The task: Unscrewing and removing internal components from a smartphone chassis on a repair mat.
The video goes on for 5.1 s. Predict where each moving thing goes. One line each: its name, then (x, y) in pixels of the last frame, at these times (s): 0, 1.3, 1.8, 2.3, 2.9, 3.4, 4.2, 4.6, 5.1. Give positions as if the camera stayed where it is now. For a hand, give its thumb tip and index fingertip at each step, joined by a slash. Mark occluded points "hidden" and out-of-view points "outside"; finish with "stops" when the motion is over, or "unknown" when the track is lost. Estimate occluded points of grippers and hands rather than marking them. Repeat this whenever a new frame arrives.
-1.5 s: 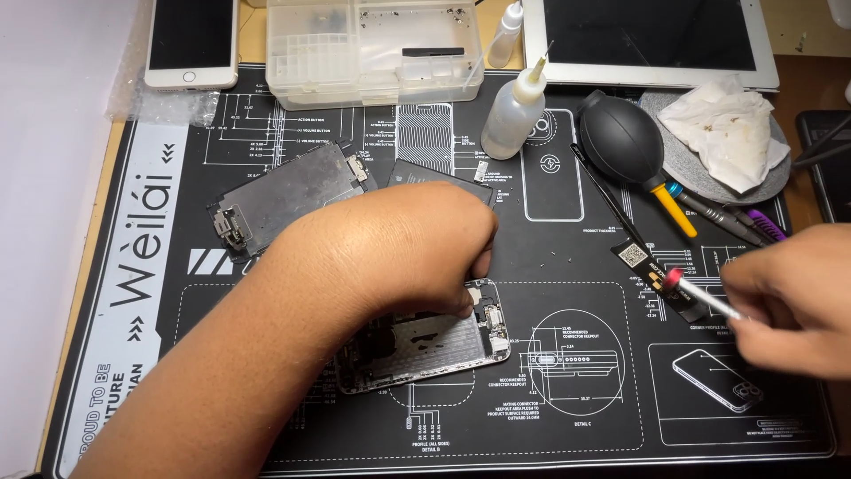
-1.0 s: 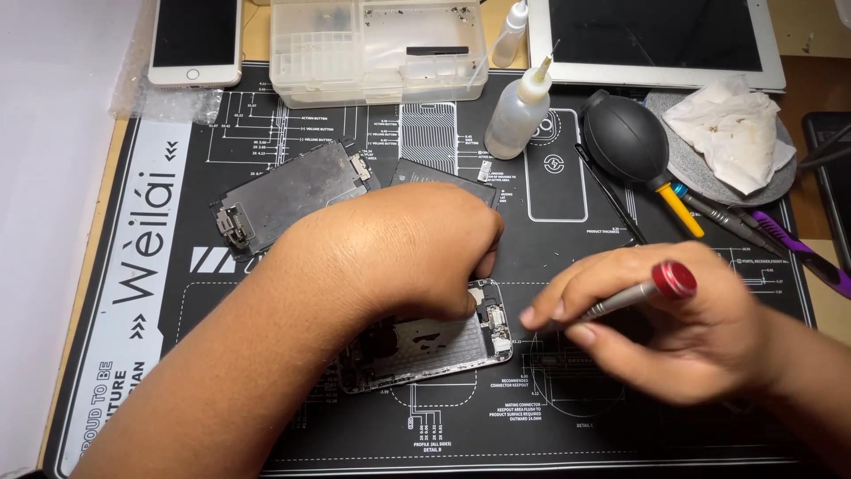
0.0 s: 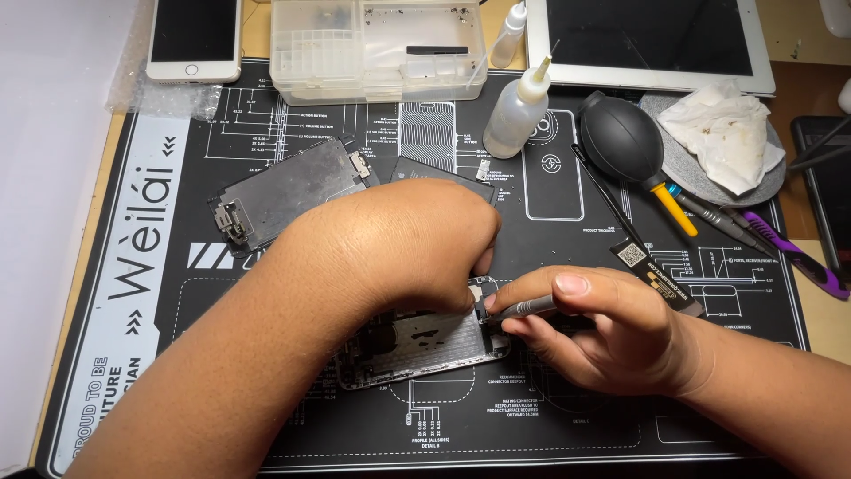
silver precision screwdriver with red cap: (532, 307) (514, 328) (514, 323) (528, 312) (600, 251) (581, 202) (582, 250) (628, 233) (571, 353)
left hand: (458, 296)/(442, 294) (465, 304)/(473, 281) (466, 305)/(472, 279) (466, 301)/(471, 281) (458, 295)/(470, 283) (458, 295)/(442, 290) (457, 296)/(445, 289) (452, 293)/(437, 289) (456, 293)/(452, 288)
right hand: (516, 324)/(573, 277) (507, 344)/(526, 331) (505, 340)/(543, 322) (506, 352)/(559, 300) (559, 285)/(686, 185) (557, 222)/(563, 182) (544, 249)/(525, 234) (577, 226)/(561, 226) (541, 358)/(613, 351)

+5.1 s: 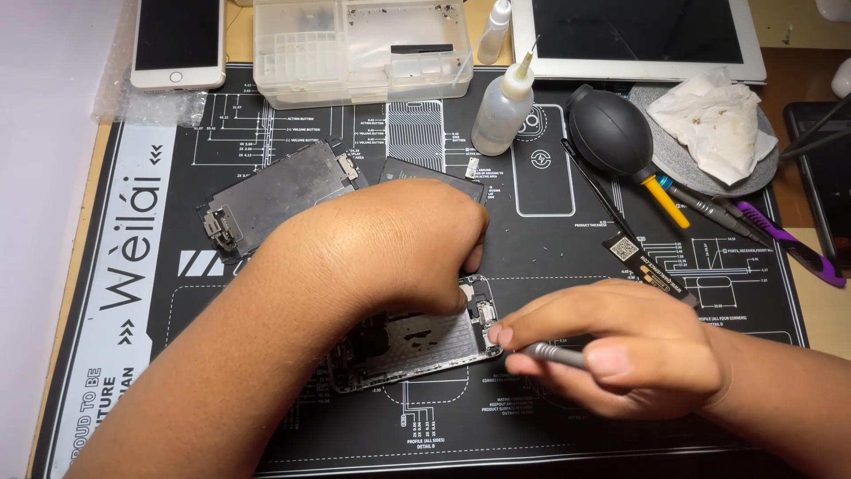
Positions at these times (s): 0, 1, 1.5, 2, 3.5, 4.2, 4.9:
silver precision screwdriver with red cap: (556, 354) (516, 359) (510, 397) (508, 360) (511, 363) (592, 233) (565, 219)
right hand: (529, 358)/(594, 352) (504, 377)/(534, 354) (513, 426)/(492, 360) (530, 380)/(534, 358) (511, 403)/(535, 365) (570, 252)/(654, 164) (541, 246)/(586, 134)

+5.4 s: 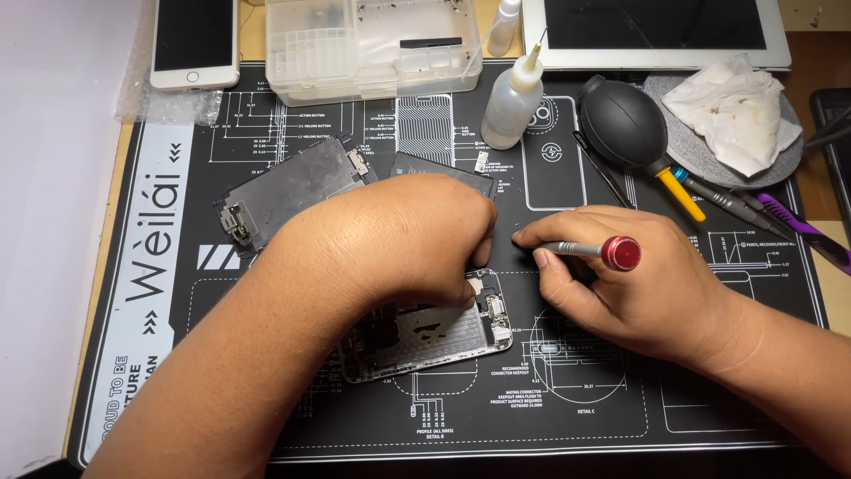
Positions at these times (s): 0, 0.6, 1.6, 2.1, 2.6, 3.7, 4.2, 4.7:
silver precision screwdriver with red cap: (577, 249) (619, 231) (523, 393) (577, 277) (578, 264) (555, 405) (556, 405) (555, 387)
open smartphone chassis: (425, 330) (427, 330) (426, 330) (427, 328) (428, 329) (416, 341) (410, 340) (415, 322)
small dark metal bracket: (488, 329) (488, 329) (486, 332) (530, 227) (533, 221) stops
left hand: (456, 293)/(465, 275) (457, 291)/(466, 276) (452, 288)/(443, 282) (455, 290)/(435, 279) (453, 288)/(438, 278) (412, 281)/(430, 280) (420, 330)/(414, 301) (425, 308)/(395, 306)
right hand: (540, 258)/(524, 242) (568, 240)/(542, 232) (508, 332)/(502, 331) (564, 228)/(538, 217) (562, 216)/(534, 202) (525, 360)/(491, 348) (518, 352)/(489, 346) (517, 328)/(494, 320)

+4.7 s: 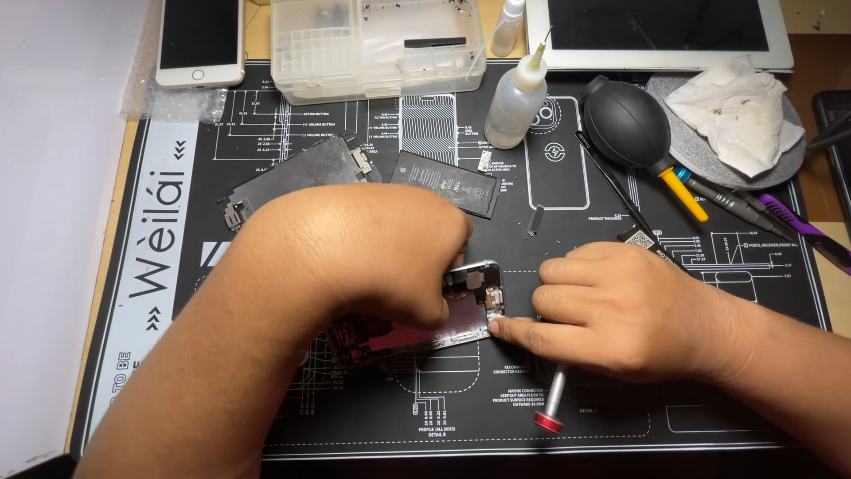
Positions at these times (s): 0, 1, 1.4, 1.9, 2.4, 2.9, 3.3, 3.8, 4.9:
silver precision screwdriver with red cap: (557, 386) (568, 368) (682, 373) (586, 293) (552, 278) (542, 277) (529, 263) (522, 247) (521, 246)
open smartphone chassis: (418, 321) (433, 307) (433, 310) (444, 311) stops
left hand: (428, 307)/(398, 305) (436, 301)/(450, 297) (404, 298)/(421, 294) (435, 307)/(436, 292) (428, 305)/(429, 290) (426, 303)/(430, 292) (422, 303)/(419, 300) stops
right hand: (519, 327)/(496, 319) (532, 346)/(544, 321) (647, 366)/(587, 341) (548, 328)/(603, 198) (524, 311)/(580, 242) (513, 309)/(564, 243) (506, 286)/(535, 217) (512, 275)/(516, 198) (522, 265)/(517, 183)

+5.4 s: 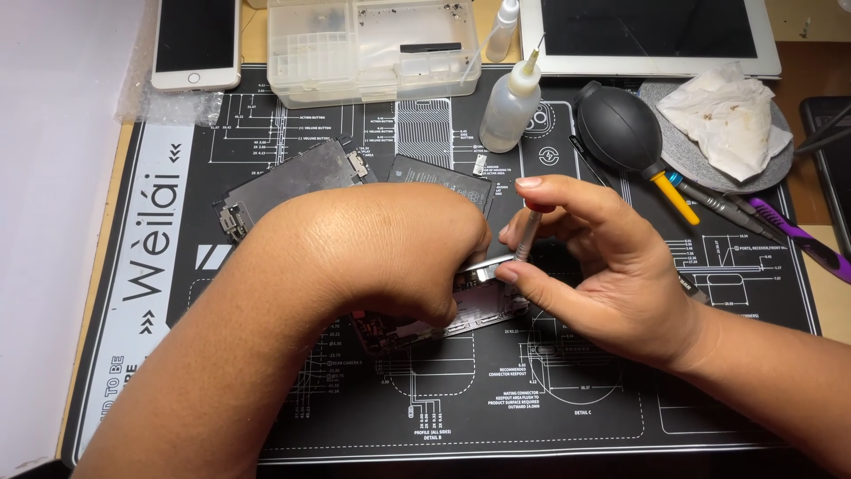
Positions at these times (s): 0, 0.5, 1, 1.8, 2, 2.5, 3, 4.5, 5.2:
silver precision screwdriver with red cap: (525, 242) (526, 248) (532, 251) (556, 260) (606, 250) (572, 214) (560, 218) (623, 300) (528, 317)
open smartphone chassis: (440, 310) (440, 309) (439, 308) (439, 306) (431, 305) (403, 300) (403, 298) (405, 300) (436, 327)
left hand: (424, 303)/(415, 300) (421, 306)/(412, 299) (413, 309)/(420, 298) (406, 313)/(417, 296) (421, 303)/(419, 291) (381, 290)/(364, 295) (368, 298)/(369, 296) (383, 295)/(374, 292) (411, 328)/(425, 310)
right hand: (508, 277)/(525, 189) (531, 265)/(532, 191) (513, 289)/(540, 202) (543, 283)/(590, 204) (592, 268)/(689, 200) (554, 224)/(561, 193) (544, 230)/(549, 207) (566, 290)/(561, 277) (500, 350)/(560, 288)

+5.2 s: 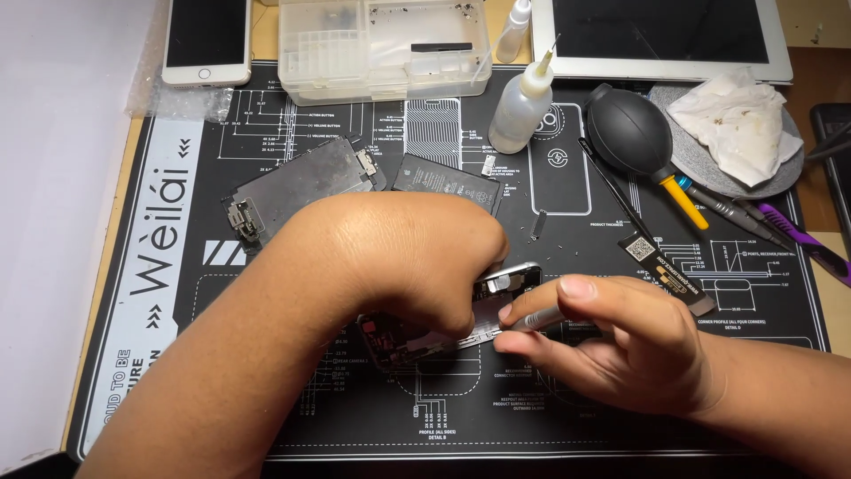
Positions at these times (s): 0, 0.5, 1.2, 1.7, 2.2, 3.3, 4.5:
silver precision screwdriver with red cap: (540, 318) (527, 302) (521, 288) (516, 296) (509, 280) (516, 275) (520, 279)
left hand: (422, 326)/(435, 309) (422, 325)/(422, 321) (438, 326)/(422, 318) (441, 325)/(428, 323) (429, 333)/(452, 334) (409, 339)/(433, 331) (441, 328)/(423, 333)
right hand: (510, 350)/(575, 289) (503, 338)/(554, 267) (494, 333)/(544, 245) (492, 318)/(533, 260) (500, 306)/(520, 223) (520, 298)/(525, 222) (503, 316)/(531, 229)

